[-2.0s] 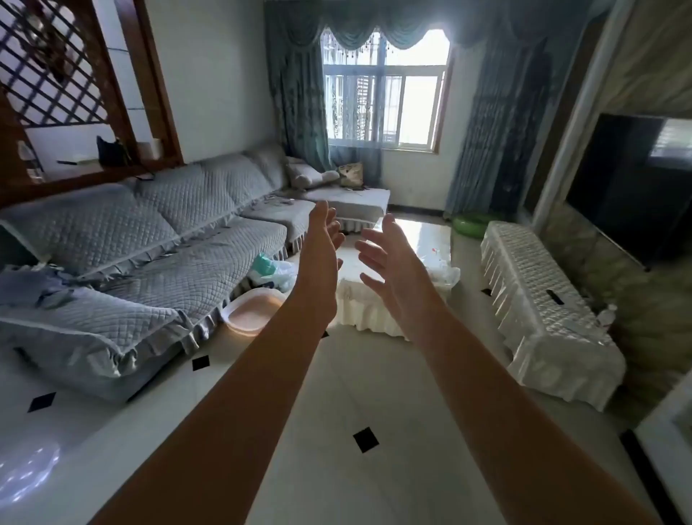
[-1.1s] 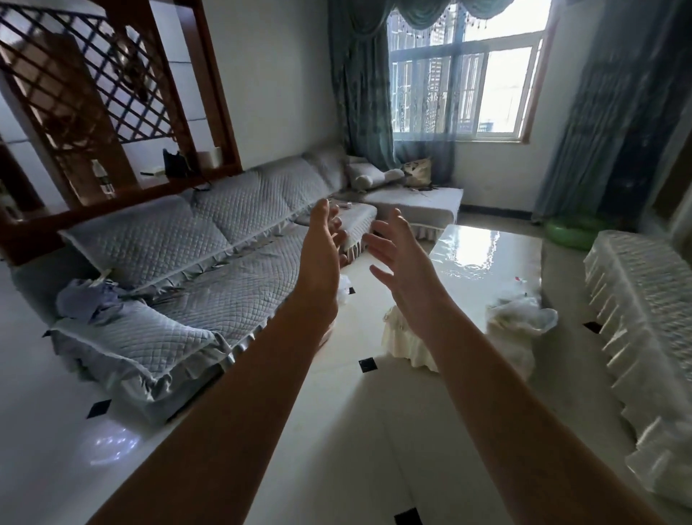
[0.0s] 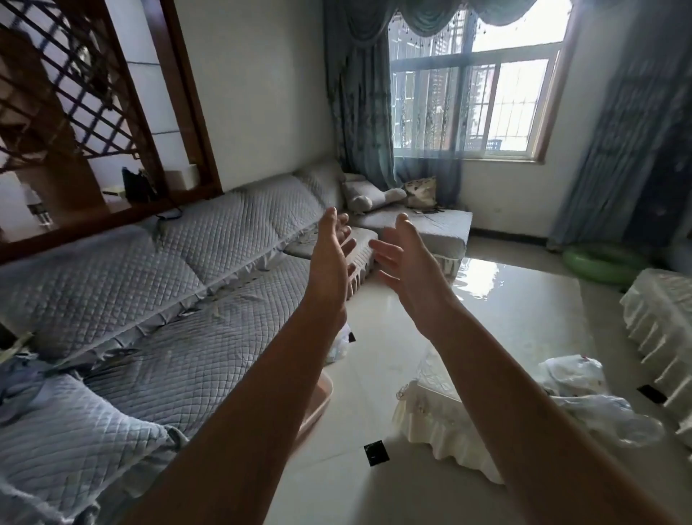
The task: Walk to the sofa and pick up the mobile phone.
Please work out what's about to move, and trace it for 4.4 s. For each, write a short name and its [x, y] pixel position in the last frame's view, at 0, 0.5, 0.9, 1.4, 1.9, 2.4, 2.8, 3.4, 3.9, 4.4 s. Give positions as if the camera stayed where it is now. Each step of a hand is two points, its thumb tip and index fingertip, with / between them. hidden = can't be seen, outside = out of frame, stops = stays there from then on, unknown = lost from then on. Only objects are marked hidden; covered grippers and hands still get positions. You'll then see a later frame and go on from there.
left hand: [329, 209]/[349, 211] [356, 172]/[368, 179] [354, 163]/[360, 168] [328, 156]/[337, 161] [332, 159]/[338, 163] [348, 151]/[354, 155] [357, 143]/[362, 146] [370, 138]/[375, 140] [389, 139]/[392, 142] [400, 136]/[403, 138]
right hand: [397, 216]/[376, 226] [411, 172]/[394, 181] [396, 165]/[382, 174] [357, 161]/[353, 169] [353, 158]/[350, 165] [369, 149]/[362, 154] [375, 145]/[369, 150] [386, 140]/[384, 145] [401, 142]/[397, 147] [411, 139]/[407, 144]

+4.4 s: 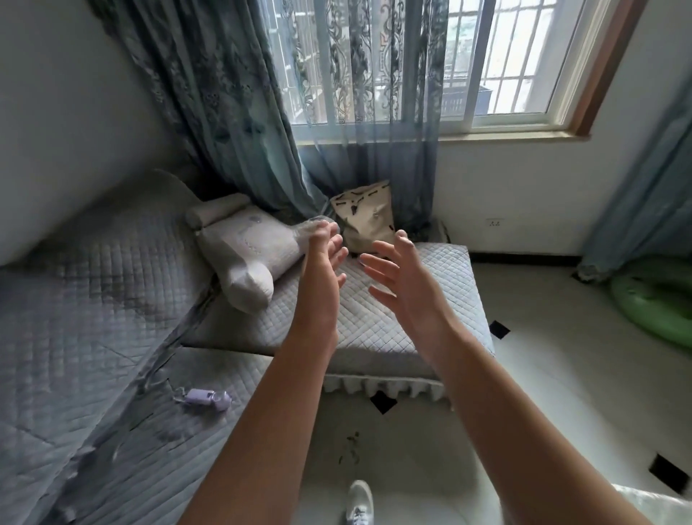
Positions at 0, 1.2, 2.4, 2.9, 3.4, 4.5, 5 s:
black mobile phone: [393, 259] [393, 259] [393, 259] [393, 257] [395, 261] [403, 276] [403, 266]
left hand: [323, 223]/[344, 217] [373, 136]/[383, 141] [389, 214]/[394, 219] [388, 253]/[385, 253] [391, 266]/[388, 261] [400, 278]/[395, 270] [408, 260]/[399, 261]
right hand: [395, 234]/[368, 240] [422, 145]/[410, 155] [410, 213]/[405, 221] [404, 244]/[400, 246] [408, 250]/[404, 253] [415, 252]/[410, 255] [418, 238]/[415, 241]

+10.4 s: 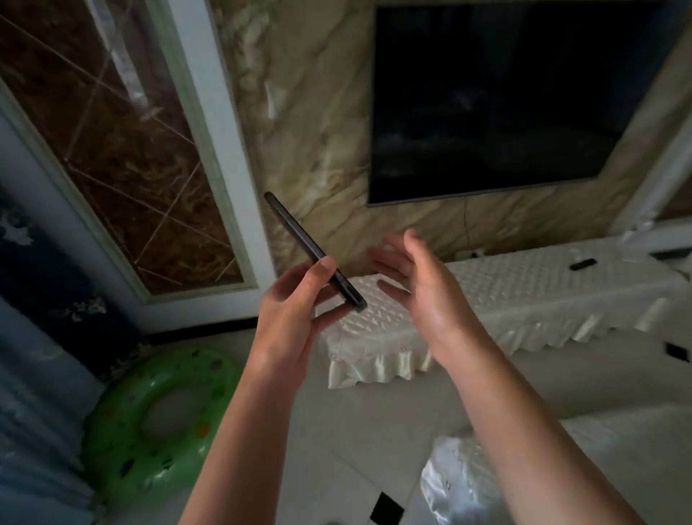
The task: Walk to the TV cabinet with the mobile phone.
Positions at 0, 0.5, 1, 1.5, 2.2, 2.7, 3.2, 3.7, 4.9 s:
black mobile phone: [315, 251] [332, 197] [372, 159] [438, 149] [467, 133] [466, 123] [416, 148] [377, 196] [362, 298]
left hand: [334, 260]/[338, 263] [344, 205]/[348, 213] [382, 164]/[383, 169] [447, 152]/[446, 160] [472, 132]/[472, 144] [470, 127]/[472, 130] [423, 147]/[421, 154] [385, 195]/[382, 202] [371, 297]/[356, 304]
right hand: [404, 232]/[377, 234] [403, 193]/[394, 197] [420, 159]/[406, 163] [482, 153]/[467, 158] [508, 129]/[496, 136] [500, 126]/[490, 136] [436, 142]/[425, 149] [396, 175]/[388, 181] [377, 265]/[372, 275]

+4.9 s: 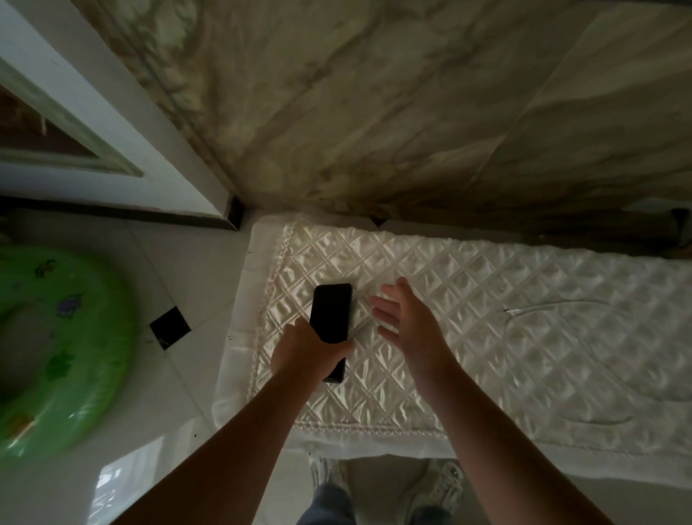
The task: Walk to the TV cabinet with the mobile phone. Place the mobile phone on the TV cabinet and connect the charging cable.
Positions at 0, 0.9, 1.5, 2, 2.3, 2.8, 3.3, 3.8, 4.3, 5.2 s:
white charging cable: [589, 306] [589, 306] [589, 306] [589, 306] [601, 318] [604, 313] [548, 290] [502, 270] [474, 259] [474, 244]
left hand: [353, 344]/[314, 331] [346, 339]/[305, 319] [411, 323]/[383, 302] [529, 312]/[516, 297] [534, 309]/[524, 310] [529, 290]/[536, 299] [436, 268]/[441, 276] [336, 268]/[338, 273] [333, 278]/[337, 283] [323, 315]/[329, 301]
right hand: [400, 277]/[378, 284] [395, 277]/[377, 290] [508, 285]/[475, 287] [625, 311]/[585, 306] [658, 320]/[610, 315] [643, 313]/[598, 310] [526, 281]/[493, 284] [389, 276]/[377, 282] [337, 280]/[335, 280] [336, 268]/[337, 271]

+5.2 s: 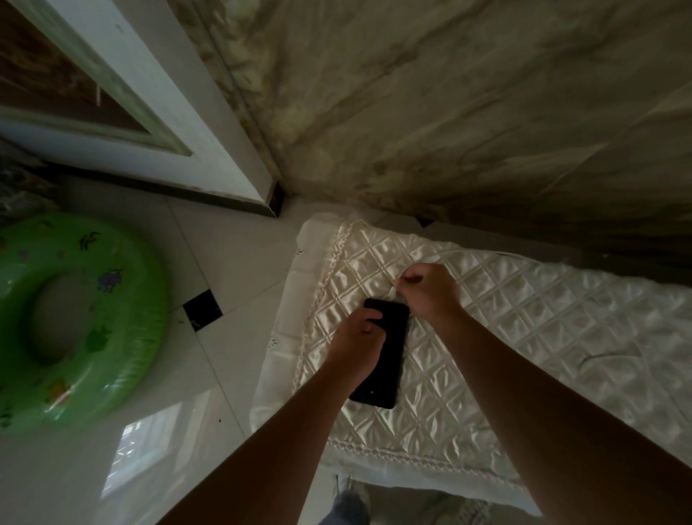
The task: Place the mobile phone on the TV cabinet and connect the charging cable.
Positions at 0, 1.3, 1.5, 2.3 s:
right hand: [396, 280]/[396, 283] [394, 279]/[391, 286] [389, 285]/[391, 288] [399, 288]/[393, 304]

